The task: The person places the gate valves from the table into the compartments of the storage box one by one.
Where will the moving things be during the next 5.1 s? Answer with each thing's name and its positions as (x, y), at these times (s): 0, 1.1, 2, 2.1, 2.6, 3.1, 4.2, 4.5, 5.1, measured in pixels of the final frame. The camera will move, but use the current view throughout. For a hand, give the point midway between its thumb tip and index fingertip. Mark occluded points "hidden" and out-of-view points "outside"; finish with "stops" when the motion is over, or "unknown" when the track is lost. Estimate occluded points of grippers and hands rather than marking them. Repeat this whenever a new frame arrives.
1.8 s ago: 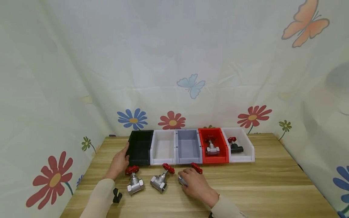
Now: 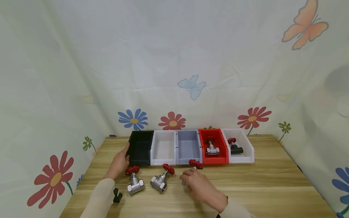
silver gate valve with red handwheel: (190, 174) (192, 159) (189, 145) (189, 145) (189, 144) (188, 145) (188, 148) stops
right hand: (180, 181) (183, 169) (181, 155) (181, 155) (180, 152) (180, 151) (180, 154) (180, 154) (179, 149)

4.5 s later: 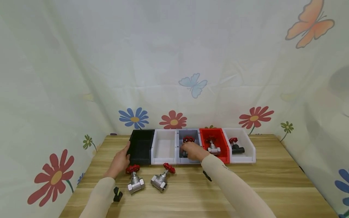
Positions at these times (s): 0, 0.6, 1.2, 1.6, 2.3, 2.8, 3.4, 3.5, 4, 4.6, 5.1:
right hand: (181, 153) (180, 148) (188, 147) (199, 143) (221, 139) (234, 140) (243, 138) (244, 139) (245, 141) stops

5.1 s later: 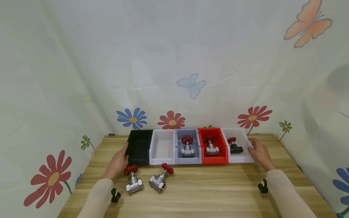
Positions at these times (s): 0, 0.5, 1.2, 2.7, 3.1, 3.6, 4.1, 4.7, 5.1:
left hand: (126, 148) (125, 148) (134, 146) (157, 170) (160, 176) (162, 180) (162, 184) stops

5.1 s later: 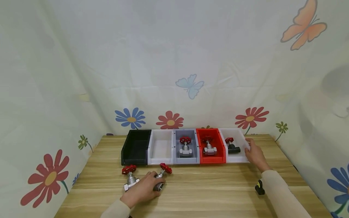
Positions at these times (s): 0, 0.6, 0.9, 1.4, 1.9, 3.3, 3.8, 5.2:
silver gate valve with red handwheel: (160, 177) (160, 178) (159, 178) (160, 178) (160, 172) (161, 144) (161, 140) (162, 144)
left hand: (160, 186) (161, 186) (161, 188) (161, 187) (160, 181) (164, 153) (165, 147) (166, 148)

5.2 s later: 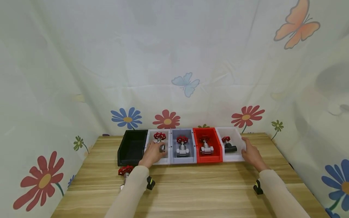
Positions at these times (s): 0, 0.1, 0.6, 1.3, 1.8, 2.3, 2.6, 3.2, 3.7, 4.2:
left hand: (163, 148) (163, 148) (163, 149) (163, 150) (163, 148) (163, 146) (164, 146) (161, 151) (155, 159) (147, 169)

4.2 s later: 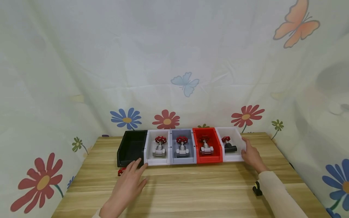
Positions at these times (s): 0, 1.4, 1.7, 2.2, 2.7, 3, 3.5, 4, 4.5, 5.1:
silver gate valve with red handwheel: (121, 173) (121, 173) (126, 178) stops
left hand: (146, 170) (134, 179) (133, 180) (134, 183) (135, 183) (135, 184) (134, 186) (133, 186) (131, 187) (129, 184)

